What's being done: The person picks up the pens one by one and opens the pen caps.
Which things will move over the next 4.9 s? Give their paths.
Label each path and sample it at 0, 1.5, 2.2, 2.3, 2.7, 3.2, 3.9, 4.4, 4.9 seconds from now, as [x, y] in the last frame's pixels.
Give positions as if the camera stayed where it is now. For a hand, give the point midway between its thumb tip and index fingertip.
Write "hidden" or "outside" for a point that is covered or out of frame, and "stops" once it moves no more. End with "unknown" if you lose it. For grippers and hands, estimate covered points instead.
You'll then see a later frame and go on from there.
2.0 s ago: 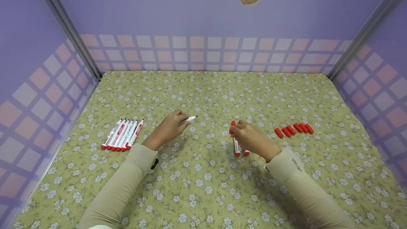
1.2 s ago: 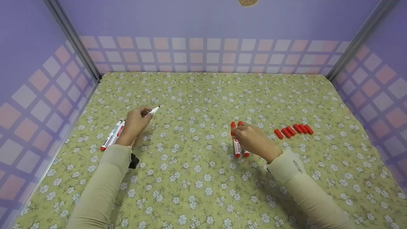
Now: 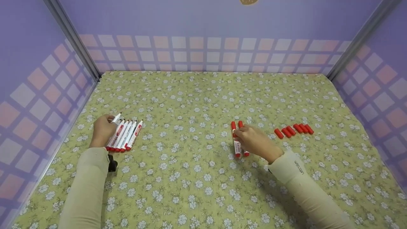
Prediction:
white marker with red end: [113, 123] [111, 126] [106, 135] stops
red marker cap: [235, 135] [238, 133] [255, 127] [258, 127] [269, 124] [283, 122] [292, 124] stops
left hand: [112, 119] [111, 118] [144, 111] [152, 111] [182, 116] [210, 123] [226, 127] [230, 128] [230, 132]
right hand: [233, 136] [235, 133] [251, 127] [254, 126] [266, 124] [279, 122] [288, 123] stops

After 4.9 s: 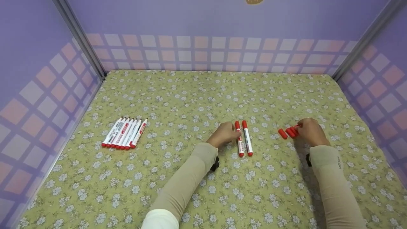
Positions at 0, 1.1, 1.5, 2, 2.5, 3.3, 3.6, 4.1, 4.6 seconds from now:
white marker with red end: [240, 142] [240, 143] [235, 143] [234, 142] [232, 139] [221, 131] [223, 125] [222, 127] [223, 129]
left hand: [234, 132] [238, 134] [237, 134] [233, 133] [231, 131] [227, 122] [226, 120] [229, 126] [228, 128]
right hand: [293, 124] [289, 119] [289, 119] [288, 120] [281, 119] [267, 118] [258, 116] [239, 124] [230, 130]

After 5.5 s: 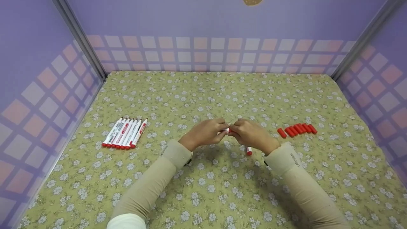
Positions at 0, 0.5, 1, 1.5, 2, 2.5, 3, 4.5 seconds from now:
white marker with red end: [224, 130] [225, 131] [225, 131] [220, 130] [204, 123] [180, 114] [158, 110] [116, 118]
red marker cap: [230, 130] [231, 131] [230, 132] [233, 129] [234, 130] [235, 133] [235, 133] [238, 136]
left hand: [226, 131] [225, 133] [225, 132] [219, 130] [206, 123] [184, 111] [162, 106] [115, 116]
right hand: [229, 132] [230, 133] [227, 131] [229, 130] [232, 133] [233, 134] [234, 134] [237, 138]

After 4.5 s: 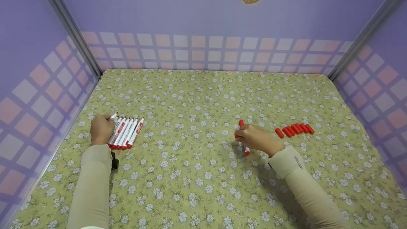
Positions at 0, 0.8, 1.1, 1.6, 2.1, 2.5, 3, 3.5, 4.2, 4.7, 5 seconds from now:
white marker with red end: [111, 118] [109, 122] [110, 121] [104, 132] stops
red marker cap: [236, 135] [236, 136] [237, 135] [241, 129] [253, 126] [262, 126] [271, 127] [272, 129] [273, 130] hidden hidden
white marker with red end: [247, 150] [247, 150] [247, 150] [247, 150] [247, 150] [247, 150] [247, 150] [247, 150] [247, 150] [247, 150] [249, 140]
left hand: [110, 115] [105, 120] [105, 119] [117, 111] [144, 108] [170, 112] [200, 121] [219, 127] [237, 130] [242, 132] [242, 132]
right hand: [235, 138] [235, 139] [235, 138] [237, 128] [249, 125] [257, 126] [267, 128] [270, 129] [271, 125] [267, 127] [266, 127]

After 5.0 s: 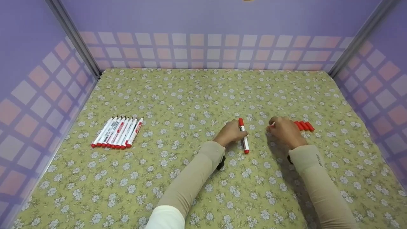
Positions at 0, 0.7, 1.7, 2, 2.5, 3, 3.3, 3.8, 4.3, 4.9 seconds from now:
white marker with red end: [244, 139] [240, 137] [234, 135] [232, 132] [226, 126] [226, 121] [226, 122] [223, 124] stops
red marker cap: [241, 122] [241, 121] [240, 120] [239, 119] [241, 119] [238, 121] [237, 123] [233, 125] [231, 127] [230, 126]
left hand: [242, 130] [238, 126] [237, 128] [236, 125] [232, 121] [231, 120] [231, 121] [228, 123] [227, 126] [226, 126]
right hand: [266, 125] [262, 124] [259, 124] [258, 124] [254, 120] [242, 120] [234, 123] [228, 126] stops

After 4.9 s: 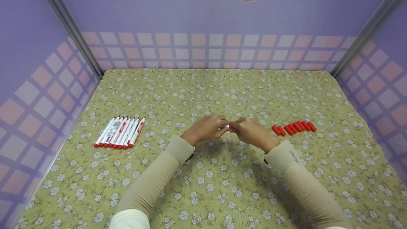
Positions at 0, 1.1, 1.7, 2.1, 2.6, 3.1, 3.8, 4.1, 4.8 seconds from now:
white marker with red end: [225, 127] [225, 127] [224, 126] [219, 124] [205, 122] [190, 117] [165, 121] [157, 124] [145, 128]
red marker cap: [231, 127] [231, 126] [231, 126] [233, 124] [235, 124] [238, 125] [240, 126] stops
left hand: [228, 126] [227, 127] [226, 127] [220, 124] [209, 121] [193, 114] [170, 113] [162, 115] [144, 121]
right hand: [227, 127] [228, 126] [228, 126] [231, 125] [233, 125] [235, 126] [237, 126] stops

